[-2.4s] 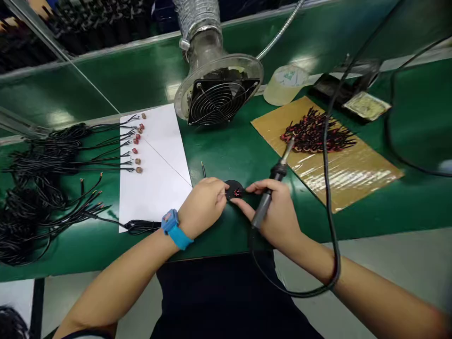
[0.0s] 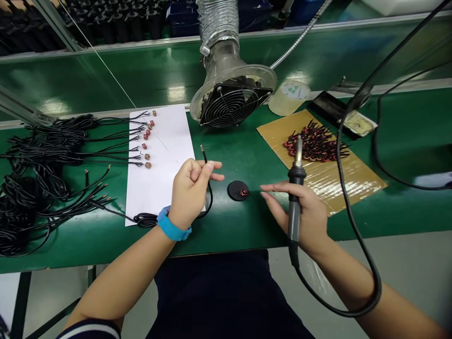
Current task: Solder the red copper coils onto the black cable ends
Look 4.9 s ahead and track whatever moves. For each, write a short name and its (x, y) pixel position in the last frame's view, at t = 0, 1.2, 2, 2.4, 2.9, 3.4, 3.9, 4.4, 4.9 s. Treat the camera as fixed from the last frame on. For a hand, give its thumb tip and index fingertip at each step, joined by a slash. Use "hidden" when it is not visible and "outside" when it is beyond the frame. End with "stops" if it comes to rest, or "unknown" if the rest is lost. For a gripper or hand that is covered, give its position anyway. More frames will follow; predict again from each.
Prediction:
soldering iron: (295, 200) (284, 201) (288, 198) (308, 205) (302, 204) (301, 199) (304, 203) (288, 203) (291, 203)
thin solder wire: (138, 111) (139, 131) (151, 128) (158, 127) (155, 130) (163, 104) (156, 124) (163, 116) (161, 113)
left hand: (210, 164)/(195, 178) (242, 205)/(214, 202) (244, 200)/(215, 209) (251, 198)/(209, 204) (224, 190)/(226, 207) (248, 194)/(244, 192) (255, 202)/(245, 197) (255, 202)/(251, 209) (254, 205)/(250, 212)
right hand: (264, 198)/(273, 188) (263, 201)/(257, 202) (252, 201)/(259, 202) (262, 200)/(280, 204) (257, 204)/(273, 189) (255, 199)/(280, 186) (257, 199)/(282, 189) (257, 201)/(258, 198) (258, 203)/(260, 191)

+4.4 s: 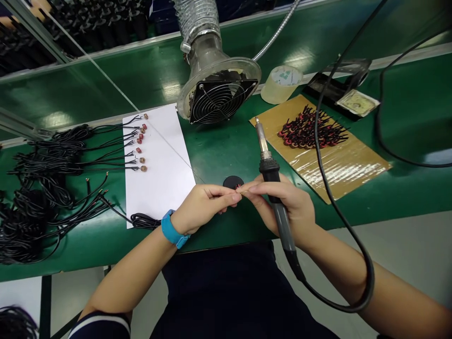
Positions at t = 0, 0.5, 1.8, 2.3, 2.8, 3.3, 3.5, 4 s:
soldering iron: (277, 196) (279, 196) (316, 227) (315, 228) (313, 223) (312, 219) (281, 202) (273, 194)
thin solder wire: (148, 122) (145, 119) (161, 129) (161, 130) (161, 131) (159, 134) (159, 135) (160, 119)
left hand: (245, 198)/(244, 204) (244, 200)/(243, 207) (234, 189)/(233, 196) (235, 190)/(233, 196) (234, 190)/(232, 196) (235, 188)/(233, 196) (237, 189)/(237, 192) (236, 191)/(241, 187)
right hand: (249, 196)/(247, 193) (250, 197)/(248, 186) (284, 221)/(286, 203) (282, 221)/(283, 203) unknown

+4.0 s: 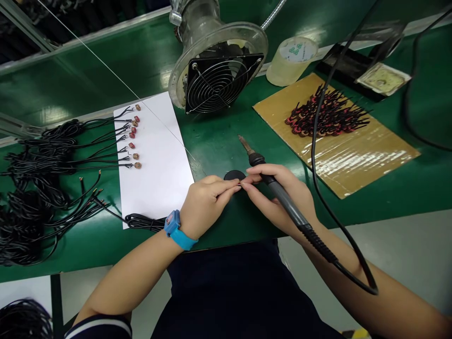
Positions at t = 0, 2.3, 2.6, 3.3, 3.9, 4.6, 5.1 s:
soldering iron: (279, 191) hidden (317, 237) (276, 202) (277, 201) (290, 191) (258, 194)
thin solder wire: (148, 110) (155, 124) (154, 124) (152, 124) (151, 116) (147, 126) (146, 131)
left hand: (237, 188)/(242, 183) (239, 188)/(240, 199) (240, 188)/(239, 200) (240, 191)/(244, 184) (238, 195)/(248, 181) (237, 181)/(237, 189) (234, 179)/(234, 190)

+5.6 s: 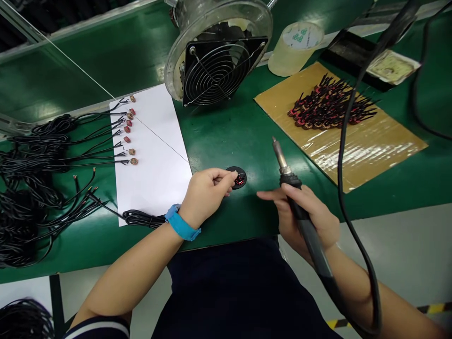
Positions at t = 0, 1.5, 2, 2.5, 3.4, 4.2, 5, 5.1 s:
soldering iron: (302, 218) (322, 226) (321, 224) (319, 222) (266, 185) (318, 173) (325, 170) (325, 170)
bundled black cable: (143, 218) (147, 216) (147, 216) (147, 216) (143, 222) (138, 226) stops
red copper coil: (239, 180) (242, 177) (242, 178) (243, 178) (239, 176) (273, 172) (280, 178) (280, 178)
thin solder wire: (145, 124) (147, 124) (147, 124) (146, 124) (133, 125) (129, 110) (130, 100) (131, 101)
left hand: (238, 173)/(236, 184) (241, 169)/(240, 179) (241, 168)/(241, 179) (241, 169)/(240, 181) (228, 182)/(214, 188) (235, 188)/(214, 199) (239, 192)/(225, 217) (240, 192)/(226, 216)
right hand: (273, 200)/(282, 183) (276, 215)/(293, 194) unknown

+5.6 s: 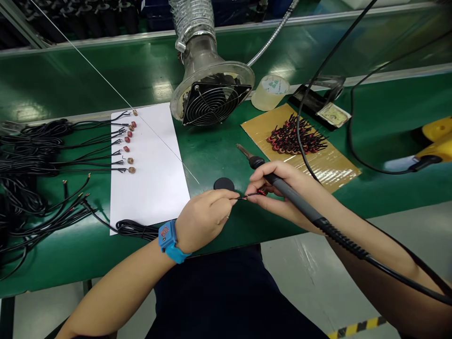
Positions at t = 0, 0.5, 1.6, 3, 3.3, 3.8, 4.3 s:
soldering iron: (288, 191) (290, 187) (283, 195) (241, 193) (131, 179) (139, 168) (138, 170)
bundled black cable: (138, 229) (139, 228) (140, 227) outside outside (44, 182) (35, 180)
red copper coil: (261, 191) (260, 191) (256, 192) (205, 200) (122, 180) (133, 168) (133, 169)
thin solder wire: (141, 117) (141, 127) (141, 131) outside stops
left hand: (234, 205)/(225, 222) (234, 204)/(222, 224) (232, 199)/(214, 219) outside outside (36, 185)/(27, 183) (50, 240)/(57, 237)
right hand: (249, 197)/(253, 181) (249, 195)/(256, 179) (247, 201)/(248, 181) (188, 206)/(195, 187) (124, 186)/(119, 181) (132, 174)/(128, 167) (131, 173)/(127, 167)

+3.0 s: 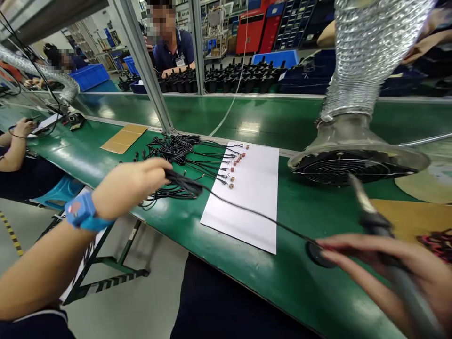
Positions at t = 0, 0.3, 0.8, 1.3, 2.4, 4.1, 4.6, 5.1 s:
soldering iron: (395, 268) (237, 189) (240, 184) (238, 184) outside (399, 282) (371, 271) (393, 272)
bundled black cable: (180, 181) (169, 154) (181, 163) (184, 161) (198, 156) stops
red copper coil: (321, 247) (229, 186) (234, 181) (233, 182) (236, 178) stops
red copper coil: hidden hidden hidden hidden hidden (363, 259) (331, 247) (335, 247)
thin solder wire: (232, 102) (232, 102) (232, 102) (232, 102) (232, 102) (232, 102) (250, 138) (257, 140)
left hand: (166, 180)/(159, 182) (157, 154)/(154, 154) (176, 163)/(172, 159) (169, 197)/(168, 197) unknown
right hand: (305, 240)/(312, 228) (230, 191)/(227, 185) (233, 185)/(230, 178) (233, 184)/(230, 178) outside (372, 269)/(378, 272) (338, 255)/(347, 252) (342, 258)/(359, 261)

